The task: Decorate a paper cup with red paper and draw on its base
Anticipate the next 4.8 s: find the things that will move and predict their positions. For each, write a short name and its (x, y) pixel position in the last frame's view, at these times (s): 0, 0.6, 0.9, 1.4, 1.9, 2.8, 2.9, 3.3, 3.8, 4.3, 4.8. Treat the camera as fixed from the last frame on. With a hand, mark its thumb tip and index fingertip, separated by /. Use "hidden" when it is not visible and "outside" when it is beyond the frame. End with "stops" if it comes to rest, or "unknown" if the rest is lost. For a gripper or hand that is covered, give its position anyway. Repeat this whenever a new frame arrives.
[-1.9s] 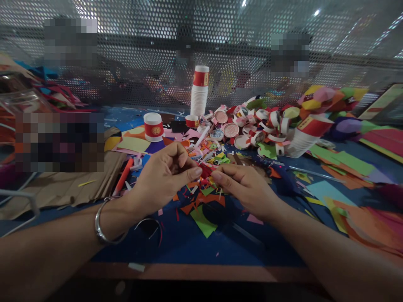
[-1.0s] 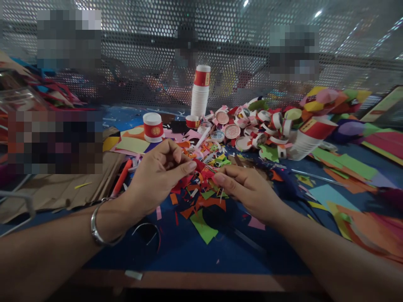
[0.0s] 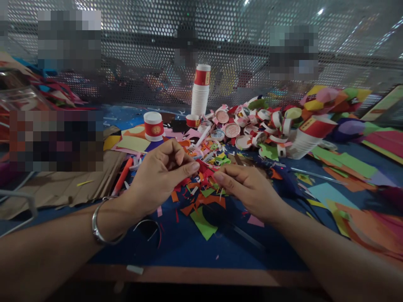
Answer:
metal scissors: (215, 169) (214, 168) (215, 169) (216, 169) (217, 168) (216, 169) (216, 169) (217, 168) (218, 170) (219, 171) (225, 166)
left hand: (199, 165)/(179, 165) (196, 162)/(177, 163) (200, 166)/(181, 166) (201, 166)/(180, 170) (203, 165)/(200, 160) (200, 162)/(196, 159) (200, 163)/(197, 160) (202, 166)/(199, 163) (204, 168)/(200, 167) (207, 169)/(191, 165) (203, 167)/(190, 161)
right hand: (213, 172)/(229, 190) (212, 173)/(228, 190) (212, 174)/(230, 191) (215, 174)/(229, 192) (215, 175)/(230, 192) (214, 175)/(229, 190) (214, 176)/(229, 192) (214, 175)/(233, 192) (213, 177)/(230, 193) (214, 178)/(233, 194) (216, 172)/(228, 182)

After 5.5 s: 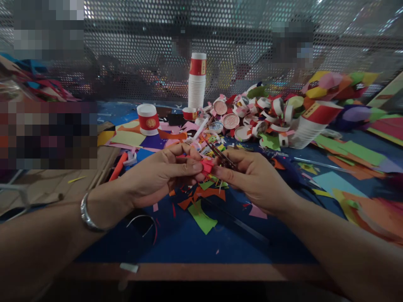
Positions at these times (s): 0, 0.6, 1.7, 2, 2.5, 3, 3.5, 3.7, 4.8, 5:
red paper cutout: (205, 166) (207, 169) (194, 150) (197, 154) (200, 158) stops
metal scissors: (222, 157) (222, 160) (216, 159) (213, 160) stops
left hand: (203, 166)/(197, 160) (203, 170)/(200, 160) (186, 154)/(186, 146) (189, 157)/(188, 149) (195, 158)/(190, 152) stops
right hand: (208, 171)/(214, 172) (207, 173)/(217, 176) (211, 161)/(228, 181) (209, 163)/(227, 181) (210, 165)/(230, 183) (208, 167)/(232, 183) (209, 170)/(235, 185) (209, 168)/(233, 185) stops

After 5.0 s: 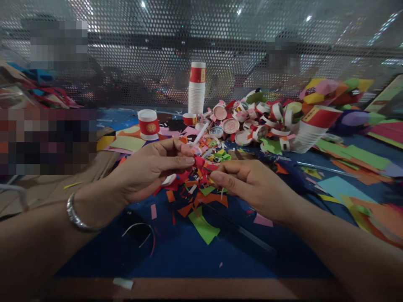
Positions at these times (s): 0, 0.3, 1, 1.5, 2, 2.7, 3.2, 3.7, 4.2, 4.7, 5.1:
left hand: (198, 161)/(191, 156) (198, 162)/(190, 157) (195, 158)/(188, 153) (199, 160)/(195, 152) (201, 163)/(197, 156) stops
right hand: (208, 173)/(233, 189) (209, 175)/(229, 192) (213, 170)/(237, 188) (212, 170)/(232, 187) (213, 170)/(235, 189) (212, 171)/(228, 185) (210, 172)/(226, 186) (212, 171)/(233, 188) (213, 171)/(239, 189) (212, 170)/(225, 187) (211, 170)/(231, 188)

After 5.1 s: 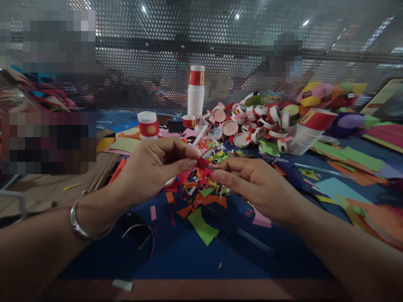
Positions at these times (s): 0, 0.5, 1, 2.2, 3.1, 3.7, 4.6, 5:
red paper cutout: (203, 164) (202, 164) (201, 165) (199, 168) (204, 169) (205, 169) (206, 171) (205, 172)
metal scissors: (215, 166) (213, 167) (213, 168) (217, 171) (219, 175) (219, 176) (220, 177) (221, 179)
left hand: (200, 165)/(199, 158) (199, 164)/(200, 158) (199, 164)/(198, 160) (196, 169)/(190, 167) (196, 175)/(194, 171) (200, 175)/(196, 171) (200, 176)/(195, 173) (199, 178)/(194, 175)
right hand: (211, 172)/(230, 189) (209, 171)/(216, 184) (209, 172)/(216, 185) (208, 179)/(215, 181) (208, 181)/(213, 187) (210, 180)/(215, 187) (211, 182)/(228, 193) (212, 183)/(233, 193)

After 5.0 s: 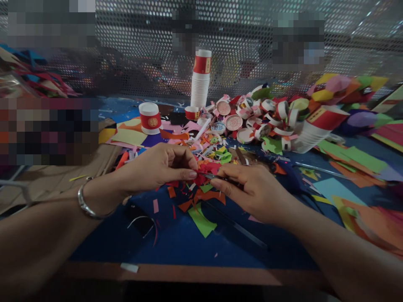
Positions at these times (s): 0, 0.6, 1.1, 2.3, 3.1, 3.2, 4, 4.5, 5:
metal scissors: (222, 178) (221, 174) (221, 175) (222, 176) (228, 179) (232, 183) (234, 190) (238, 185) (239, 182)
left hand: (200, 176)/(195, 173) (201, 172)/(195, 171) (200, 172)/(195, 170) (200, 172)/(196, 170) (201, 174)/(197, 171) (201, 181)/(198, 177) (194, 186)/(188, 189) (173, 148)/(169, 144) (170, 177)/(170, 158)
right hand: (213, 181)/(232, 192) (211, 178)/(226, 190) (210, 179)/(224, 191) (212, 179)/(225, 191) (220, 163)/(234, 172) (221, 162)/(234, 171) (218, 165)/(232, 171) (225, 159)/(240, 167) (229, 160)/(238, 161)

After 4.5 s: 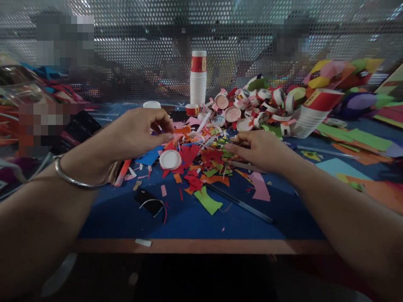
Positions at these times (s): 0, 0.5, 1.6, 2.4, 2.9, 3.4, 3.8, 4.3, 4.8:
red paper cutout: (211, 157) (211, 157) (211, 157) (207, 152) (207, 151) (196, 142) (194, 136) (192, 137) (187, 133)
short paper cup with red decoration: (171, 161) (171, 159) (192, 149) (197, 147) (199, 145) (187, 137) (186, 131) (183, 133) (177, 126)
blue hot glue gun: hidden hidden hidden hidden hidden (292, 153) (293, 155) (312, 118) (272, 104)
left hand: (176, 136)/(171, 134) (175, 165)/(173, 149) (195, 161)/(198, 139) (206, 168)/(203, 143) (211, 165)/(207, 138) (193, 155)/(190, 129) (191, 152)/(189, 124) (185, 127)/(188, 125) (178, 124)/(182, 119)
right hand: (225, 146)/(240, 153) (230, 148)/(239, 149) (237, 149)/(242, 150) (210, 145)/(214, 157) (213, 144)/(218, 154) (281, 144)/(288, 148) (285, 153)/(292, 156) (307, 111)/(300, 125) (259, 110)/(258, 128)

